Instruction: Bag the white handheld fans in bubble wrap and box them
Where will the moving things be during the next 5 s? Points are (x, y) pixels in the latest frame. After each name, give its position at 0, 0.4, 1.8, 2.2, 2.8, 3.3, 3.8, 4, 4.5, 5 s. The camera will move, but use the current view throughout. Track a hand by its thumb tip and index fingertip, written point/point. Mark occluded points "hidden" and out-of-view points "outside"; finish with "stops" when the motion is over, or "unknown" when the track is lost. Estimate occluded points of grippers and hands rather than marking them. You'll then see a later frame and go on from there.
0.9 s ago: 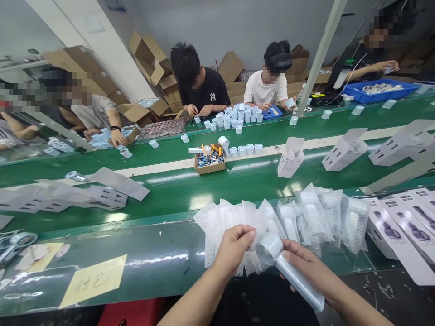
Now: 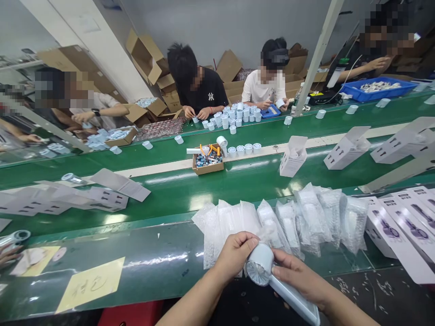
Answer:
pale blue-white handheld fan: (279, 282) (297, 275) (275, 274) (283, 276) (297, 275) (289, 216) stops
bubble wrap bag: (254, 237) (252, 215) (256, 231) (259, 244) (293, 270) (288, 213) (287, 217) stops
bubble wrap bag: hidden hidden hidden hidden (253, 231) (253, 231) (244, 225) (240, 228) (234, 228) (204, 233)
left hand: (258, 240)/(260, 245) (238, 247)/(245, 250) (252, 258)/(261, 256) (270, 278)/(276, 284) (311, 325)/outside (256, 263)/(256, 260) (244, 242)/(249, 244) (244, 256)/(252, 260) (240, 247)/(245, 246) (202, 261)/(209, 256)
right hand: (270, 269)/(259, 251) (288, 254)/(277, 238) (276, 257)/(272, 245) (285, 259)/(282, 263) (311, 269)/(302, 268) (285, 215)/(287, 204) (260, 241)/(264, 232) (254, 242)/(254, 237) (245, 235)/(248, 239) (214, 240)/(214, 244)

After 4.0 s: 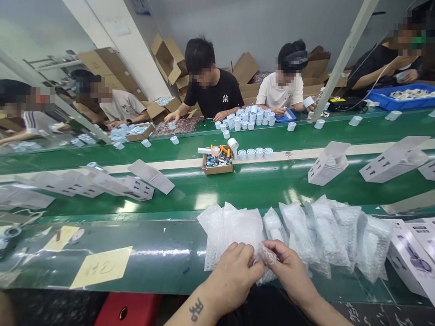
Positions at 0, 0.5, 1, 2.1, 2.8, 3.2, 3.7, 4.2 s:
bubble wrap bag: (246, 235) (240, 235) (209, 235) (178, 244) (255, 201) (280, 229) (276, 247) (276, 247)
bubble wrap bag: hidden hidden hidden hidden hidden (251, 238) (244, 238) (228, 245)
left hand: (249, 265)/(256, 271) (245, 256)/(250, 255) (206, 265)/(213, 260) (104, 273)/(110, 273) (132, 256)/(134, 255) (269, 297)/(269, 286) (233, 244)/(236, 245) (205, 258)/(203, 241)
right hand: (260, 253)/(260, 246) (251, 244)/(254, 248) (219, 245)/(218, 248) (181, 239)/(185, 239) (274, 208)/(280, 212) (295, 250)/(300, 257) (276, 257)/(276, 238) (214, 261)/(213, 263)

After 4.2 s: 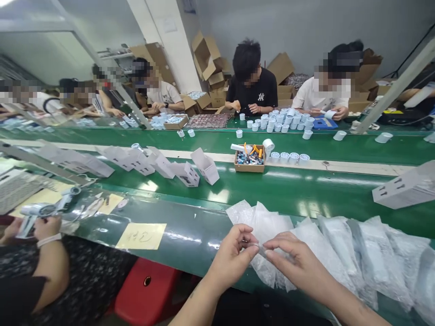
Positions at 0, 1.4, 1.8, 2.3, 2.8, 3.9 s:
bubble wrap bag: (272, 243) (271, 246) (259, 244) (263, 244) (267, 244) (278, 246)
left hand: (258, 249)/(252, 233) (249, 248)/(252, 253) (218, 243)/(222, 247) (153, 247)/(160, 247) (196, 227)/(201, 230) (274, 247)/(280, 231)
right hand: (268, 254)/(263, 256) (255, 248)/(250, 253) (253, 251)/(250, 255) unknown

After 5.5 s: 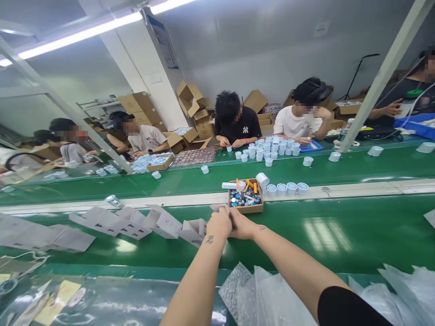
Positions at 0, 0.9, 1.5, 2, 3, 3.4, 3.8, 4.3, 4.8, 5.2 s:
pale blue-white handheld fan: hidden outside (317, 267) (130, 245) (230, 230) (242, 207) (258, 202) (263, 213) (294, 217) (294, 217)
bubble wrap bag: hidden outside (317, 267) (130, 245) (230, 230) (242, 207) (258, 202) (263, 213) (294, 217) (294, 217)
bubble-wrapped handheld fan: (221, 210) (341, 214) stops
white fan box: (226, 220) (334, 217) stops
white fan box: (194, 233) (194, 233) (194, 233) (206, 233) (253, 217) (257, 220) (261, 223) (263, 216) (293, 219) (293, 219)
left hand: (225, 217)/(223, 215) outside outside/(303, 289) (110, 254)/(101, 265) (213, 225)/(209, 235) (228, 205)/(224, 212) (261, 207)/(254, 203) (270, 230)/(267, 220) outside outside
right hand: (229, 233)/(226, 217) (345, 288)/(330, 260) (319, 252)/(320, 233) (189, 261)/(190, 232) (254, 213)/(246, 208) unknown

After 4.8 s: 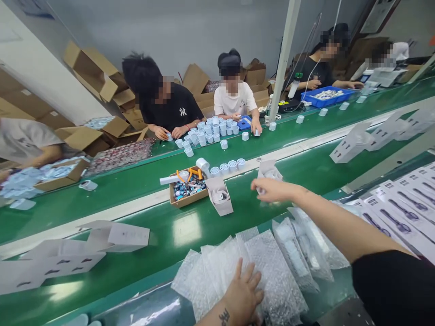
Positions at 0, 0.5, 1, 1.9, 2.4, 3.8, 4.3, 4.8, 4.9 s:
bubble wrap bag: (273, 274) (273, 274) (273, 274) (273, 274) (273, 274) (273, 274) (302, 289) (292, 273) (290, 273)
bubble-wrapped handheld fan: (294, 254) (293, 253) (245, 235) (117, 233) (136, 236) (209, 201) stops
pale blue-white handheld fan: outside outside outside outside hidden outside (340, 267) (321, 322) (321, 317)
white fan box: (124, 237) (124, 237) (124, 237) (135, 241) (153, 241) (210, 203) stops
left hand: outside/(267, 297) (278, 297)/(272, 271) (264, 311)/(228, 251) (98, 244)/(104, 243) (109, 232)/(106, 232) outside (308, 318)/(295, 294) (287, 293)/(288, 302) (283, 287)/(285, 297)
right hand: (258, 206)/(249, 194) (296, 248)/(276, 234) (246, 230)/(243, 213) (127, 247)/(129, 228) (144, 252)/(142, 233) unknown

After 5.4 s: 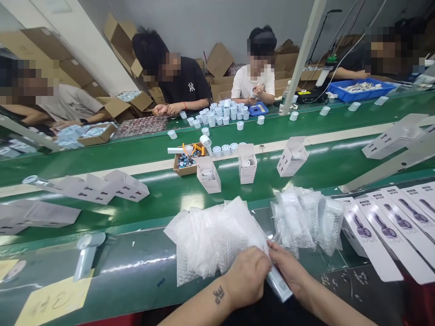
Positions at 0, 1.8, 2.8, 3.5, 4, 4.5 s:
bubble wrap bag: (246, 234) (100, 179) (104, 192) (123, 192) (135, 191) (159, 190)
pale blue-white handheld fan: (271, 273) (94, 179) (102, 192) (120, 191) (132, 189) (155, 189)
white fan box: (128, 186) (128, 186) (173, 203) (174, 204) (171, 204) (176, 203)
left hand: (259, 269)/(267, 271) (86, 175)/(83, 183) (78, 187)/(78, 196) (98, 191)/(99, 196) (115, 194)/(121, 194) (151, 196)/(158, 186)

